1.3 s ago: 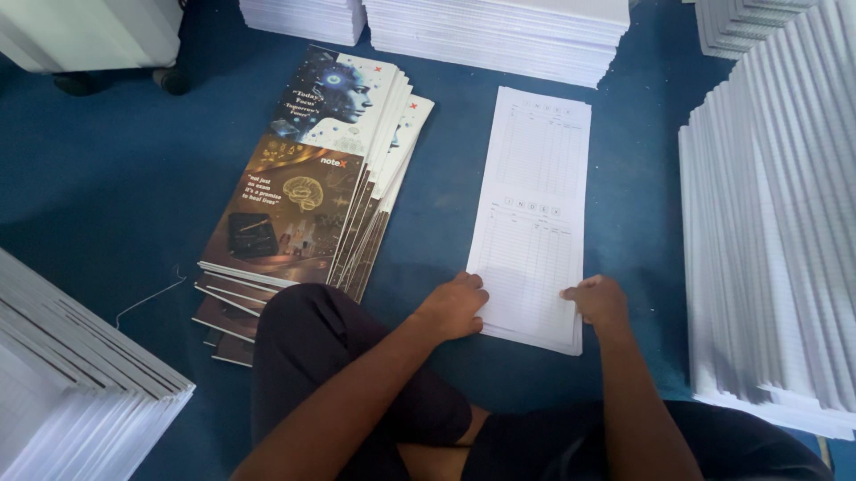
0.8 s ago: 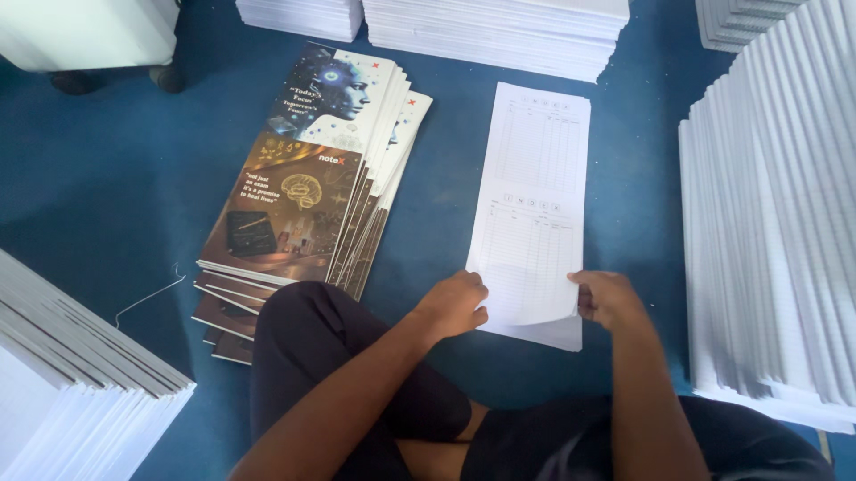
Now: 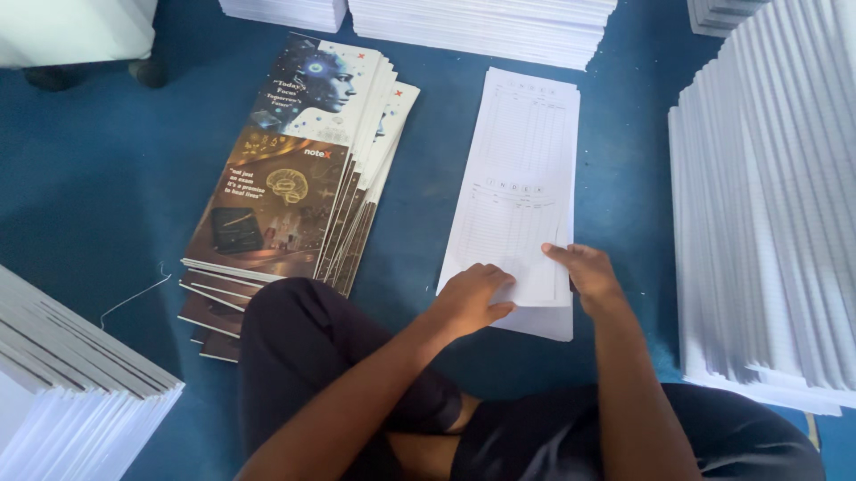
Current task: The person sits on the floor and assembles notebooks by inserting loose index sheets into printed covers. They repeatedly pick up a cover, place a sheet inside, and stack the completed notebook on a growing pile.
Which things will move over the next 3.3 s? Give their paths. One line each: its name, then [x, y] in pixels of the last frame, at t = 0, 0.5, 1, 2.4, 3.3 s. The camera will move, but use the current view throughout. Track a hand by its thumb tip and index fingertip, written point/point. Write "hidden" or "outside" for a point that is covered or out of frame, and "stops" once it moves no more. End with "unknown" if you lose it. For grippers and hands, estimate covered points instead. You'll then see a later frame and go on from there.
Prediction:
folded white index sheet: [518, 191] [519, 190] [518, 189] [517, 191] [527, 209]
left hand: [512, 310]/[510, 282] [499, 286]/[500, 280] [501, 280]/[497, 277] [497, 280]/[491, 278] [452, 241]/[444, 236]
right hand: [546, 249]/[550, 256] [558, 238]/[548, 251] [556, 246]/[553, 254] [544, 234]/[539, 252] [581, 261]/[581, 261]

